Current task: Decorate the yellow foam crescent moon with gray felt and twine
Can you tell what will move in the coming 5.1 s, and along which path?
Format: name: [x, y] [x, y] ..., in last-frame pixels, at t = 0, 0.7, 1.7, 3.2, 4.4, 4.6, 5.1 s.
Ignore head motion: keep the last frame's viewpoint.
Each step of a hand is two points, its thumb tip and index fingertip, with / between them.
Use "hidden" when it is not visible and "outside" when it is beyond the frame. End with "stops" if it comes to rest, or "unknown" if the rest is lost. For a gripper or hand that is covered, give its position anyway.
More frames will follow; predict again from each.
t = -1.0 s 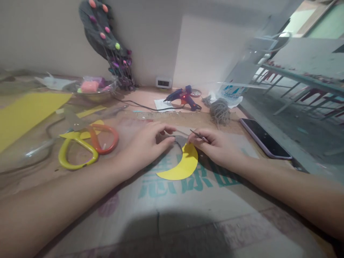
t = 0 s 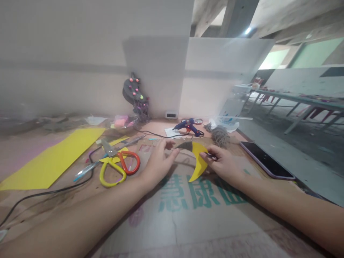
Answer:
yellow foam crescent moon: [199, 162] [193, 166] [196, 163] [184, 145] [196, 165] [198, 167] [195, 170]
small thread snips: [211, 156] [200, 192] [208, 146] [226, 165] [138, 145] stops
left hand: [177, 149]/[176, 146] [185, 155]/[183, 165] [179, 147]/[176, 156] [168, 138]/[169, 144] [182, 152]/[179, 160] [182, 153]/[179, 161] [183, 154]/[176, 162]
right hand: [200, 154]/[206, 160] [202, 172]/[198, 175] [198, 160]/[193, 160] [218, 177]/[223, 192] [193, 148]/[186, 146] [195, 152]/[185, 149] [199, 155]/[198, 158]

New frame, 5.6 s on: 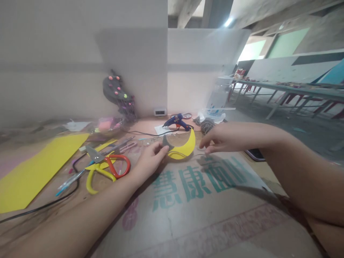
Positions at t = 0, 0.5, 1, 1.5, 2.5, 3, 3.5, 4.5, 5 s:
yellow foam crescent moon: [184, 150] [186, 160] [187, 156] [186, 155] [185, 156] [179, 143] [177, 129] [184, 143] [176, 140]
blue hot glue gun: [177, 121] [177, 121] [177, 121] [177, 121] [179, 117] [201, 113] [197, 138] [200, 136] [196, 139]
gray twine strand: [178, 153] [179, 161] [178, 160] [178, 159] [175, 158] [174, 149] [175, 146] hidden hidden
left hand: [170, 147]/[167, 153] [175, 155]/[172, 160] [173, 151]/[170, 157] [172, 150]/[168, 157] [172, 149]/[169, 154] [166, 143]/[161, 151] [163, 142]/[162, 144] [168, 153]/[171, 143] [162, 141]/[163, 148]
right hand: [203, 150]/[203, 151] [175, 146]/[173, 148] [198, 112]/[201, 122] [198, 124]/[198, 128] [180, 123]/[181, 124] [197, 123]/[194, 123] [190, 144]/[191, 145] [191, 142]/[195, 149] [188, 146]/[188, 151]

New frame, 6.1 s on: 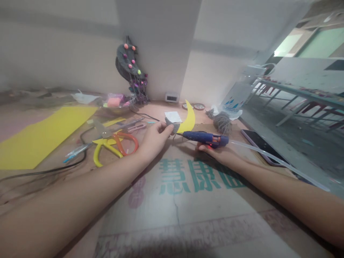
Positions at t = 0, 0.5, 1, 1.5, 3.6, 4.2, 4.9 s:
blue hot glue gun: [205, 139] [206, 139] [206, 139] [206, 139] [208, 135] [209, 133] [227, 115]

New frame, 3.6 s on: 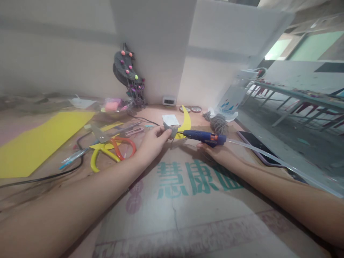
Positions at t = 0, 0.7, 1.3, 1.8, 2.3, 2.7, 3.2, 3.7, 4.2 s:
yellow foam crescent moon: [185, 125] [185, 125] [190, 126] [194, 128] [185, 122] [186, 123] [189, 141] [195, 144] [194, 142]
blue hot glue gun: [204, 137] [205, 136] [221, 118] [193, 114] [176, 112] [185, 112] stops
gray twine strand: [172, 140] [173, 141] [175, 138] [176, 139] [174, 136] [175, 137] [186, 138] [192, 135] [193, 140]
left hand: [172, 130]/[169, 137] [173, 131]/[170, 138] [173, 130]/[170, 138] [175, 131]/[172, 139] [173, 129]/[171, 134] [173, 130]/[169, 136] [176, 138]/[175, 127] [187, 151]/[183, 144] [185, 147]/[181, 145]
right hand: [197, 142]/[201, 147] [198, 142]/[200, 143] [216, 121]/[211, 134] unknown

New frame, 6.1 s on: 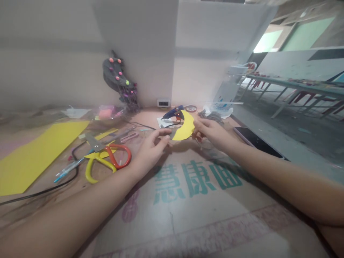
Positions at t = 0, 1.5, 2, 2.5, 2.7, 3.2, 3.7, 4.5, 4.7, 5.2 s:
yellow foam crescent moon: [185, 129] hidden [193, 147] [194, 150] [194, 149] [193, 149] [193, 149] [195, 151] stops
gray twine strand: [183, 123] [180, 133] [180, 141] [180, 143] hidden hidden hidden [181, 143] stops
right hand: [191, 120]/[193, 131] [188, 144]/[183, 130] [187, 136]/[182, 136] [185, 138]/[184, 141] [190, 131]/[188, 132] [198, 125]/[196, 121] [229, 107]/[233, 106] [185, 143]/[184, 142] [185, 144]/[186, 144] [185, 141]/[187, 142]

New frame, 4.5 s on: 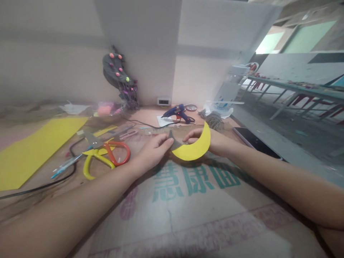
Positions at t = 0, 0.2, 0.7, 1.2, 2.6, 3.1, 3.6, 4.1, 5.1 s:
yellow foam crescent moon: [195, 150] [196, 152] [196, 152] [189, 136] [202, 175] [200, 164] [206, 159] [205, 160] [204, 166]
small thread snips: [127, 134] [127, 134] [127, 134] [127, 134] [132, 122] [195, 137] [191, 147] [190, 148] [192, 145]
left hand: [174, 139]/[171, 148] [175, 141]/[171, 151] [176, 142]/[173, 151] [171, 135]/[167, 142] [182, 149]/[172, 159] [179, 144]/[173, 153] [178, 146]/[177, 153] stops
right hand: [186, 142]/[184, 141] [185, 142]/[186, 143] [185, 140]/[186, 141] [197, 128]/[192, 124] [147, 123]/[143, 124] [197, 142]/[191, 137] [190, 148]/[190, 152] [190, 151]/[188, 152] [196, 147]/[190, 146]

